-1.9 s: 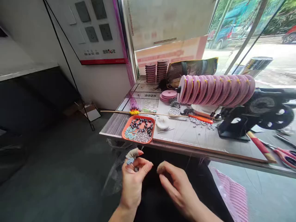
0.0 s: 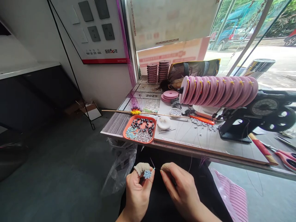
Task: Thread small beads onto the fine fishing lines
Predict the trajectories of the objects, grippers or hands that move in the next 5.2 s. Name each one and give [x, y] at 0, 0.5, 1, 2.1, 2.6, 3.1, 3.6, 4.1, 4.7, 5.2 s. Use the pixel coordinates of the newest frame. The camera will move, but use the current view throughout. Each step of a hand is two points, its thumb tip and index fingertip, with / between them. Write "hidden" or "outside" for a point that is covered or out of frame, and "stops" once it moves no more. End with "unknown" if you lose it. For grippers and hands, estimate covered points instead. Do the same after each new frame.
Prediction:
bundle of blue-tipped thin tubes: [147, 175] [139, 163] [138, 158] [144, 164] [144, 167] [112, 146] [143, 162] [144, 161] [146, 162] [145, 166]
left hand: [156, 172]/[155, 171] [144, 160]/[148, 167] [148, 158]/[144, 166] [152, 164]/[149, 170] [154, 167]/[155, 167] [124, 145]/[125, 148] [152, 163]/[148, 168] [151, 163]/[150, 167] [152, 165]/[151, 169] [157, 167]/[156, 170]
right hand: [163, 172]/[162, 177] [158, 177]/[162, 191] [161, 176]/[159, 184] [160, 174]/[161, 182] [162, 172]/[160, 159] [164, 175]/[164, 186] [158, 175]/[161, 189] [157, 176]/[164, 190] [157, 175]/[164, 190] [163, 168]/[166, 182]

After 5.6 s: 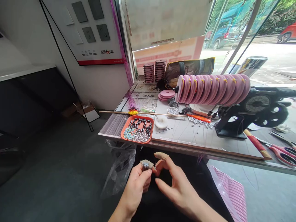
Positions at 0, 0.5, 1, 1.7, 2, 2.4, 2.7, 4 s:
bundle of blue-tipped thin tubes: [145, 166] [128, 163] [143, 163] [145, 164] [146, 166] [144, 171] [137, 163] [118, 152]
fine fishing line: hidden [153, 178] [154, 174] [155, 169] [155, 167] hidden hidden hidden
left hand: [153, 167]/[155, 173] [125, 151]/[125, 160] [151, 163]/[149, 168] [152, 164]/[149, 171] [151, 167]/[150, 173] [153, 168]/[154, 170] [146, 161]/[150, 166] [136, 158]/[133, 152]
right hand: [159, 177]/[154, 158] [159, 181]/[164, 192] [156, 174]/[160, 188] [156, 172]/[160, 187] [160, 166]/[163, 179] [161, 168]/[159, 169] [154, 175]/[158, 187] [175, 157]/[174, 158]

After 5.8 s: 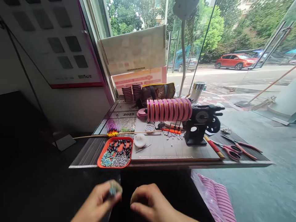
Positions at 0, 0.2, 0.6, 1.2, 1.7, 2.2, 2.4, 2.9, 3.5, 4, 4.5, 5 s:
bundle of blue-tipped thin tubes: [112, 191] [114, 192] [118, 193] [123, 196] [121, 196] [118, 199] [118, 206] [123, 204] [118, 195] [123, 199] [126, 203] [124, 207]
left hand: [121, 178]/[121, 183] [117, 151]/[118, 151] [125, 149]/[123, 149] [132, 201]/[132, 198] [132, 197]/[133, 196] [136, 197]/[135, 195] [141, 201]/[136, 197] [135, 203]/[135, 202] [127, 194]/[129, 192] [131, 196]/[128, 211] [132, 204]/[132, 206] [131, 202]/[134, 202]
right hand: [130, 207]/[132, 212] [132, 199]/[135, 207] [134, 197]/[138, 207] [143, 194]/[147, 205] [143, 196]/[145, 206] [141, 197]/[140, 207] [141, 198]/[136, 206] [140, 203]/[140, 207] [140, 204]/[143, 215] [142, 207]/[140, 215] [142, 204]/[139, 213] [137, 208]/[135, 201]

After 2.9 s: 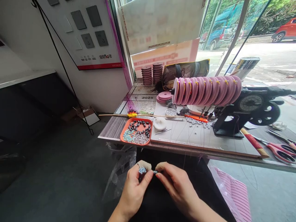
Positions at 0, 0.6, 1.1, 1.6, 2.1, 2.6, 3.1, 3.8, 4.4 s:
bundle of blue-tipped thin tubes: [142, 171] [138, 163] [142, 167] [144, 171] [143, 173] [122, 156] [140, 165] [141, 168] [132, 167]
fine fishing line: hidden hidden [153, 173] [153, 172] [153, 173] [150, 173] [153, 162] [152, 168] [151, 173]
left hand: [153, 173]/[153, 171] [145, 164]/[146, 163] [149, 166]/[145, 177] [150, 172]/[150, 174] [149, 171]/[151, 171] [130, 154]/[130, 158] [147, 164]/[145, 172] [146, 168]/[146, 172] [138, 162]/[142, 168]
right hand: [157, 173]/[157, 176] [158, 174]/[160, 182] [160, 176]/[158, 182] [160, 174]/[156, 180] [155, 176]/[153, 171] [159, 180]/[159, 190] [161, 168]/[159, 174] [161, 169]/[158, 173] [152, 179]/[155, 190]

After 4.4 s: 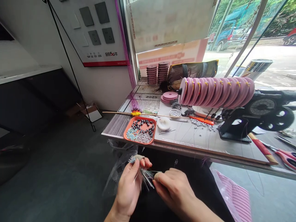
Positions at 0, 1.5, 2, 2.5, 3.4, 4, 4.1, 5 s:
bundle of blue-tipped thin tubes: [136, 164] hidden [162, 165] [130, 172] [129, 172] [139, 163] [139, 162] [143, 165]
right hand: [156, 177]/[158, 189] [214, 127]/[200, 111] [179, 195]/[175, 192] [164, 180]/[167, 186] [163, 143]/[161, 143] [172, 119]/[171, 121] [170, 124]/[169, 127] [165, 176]/[168, 186]

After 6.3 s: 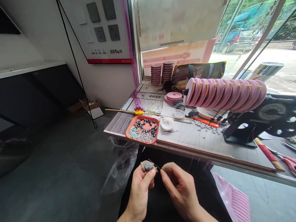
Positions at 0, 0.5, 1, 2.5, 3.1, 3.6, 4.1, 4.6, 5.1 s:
bundle of blue-tipped thin tubes: [148, 167] [146, 165] [125, 154] [143, 171] [142, 172] [130, 127] [130, 141] [131, 158] [130, 159]
fine fishing line: [156, 165] hidden hidden [155, 169] [152, 174] [149, 178] [152, 173] [152, 177] [151, 177]
left hand: [156, 167]/[153, 173] [152, 164]/[155, 166] [131, 149]/[132, 153] [147, 169]/[148, 166] [148, 169]/[154, 172] [135, 130]/[135, 129] [138, 130]/[138, 131] [149, 162]/[142, 156] [149, 162]/[141, 157]
right hand: [162, 172]/[163, 179] [160, 171]/[157, 169] [166, 175]/[162, 182] [162, 176]/[162, 183] [155, 176]/[154, 179] [160, 179]/[155, 184] [161, 176]/[156, 181] [162, 181]/[160, 191] [160, 181]/[160, 191]

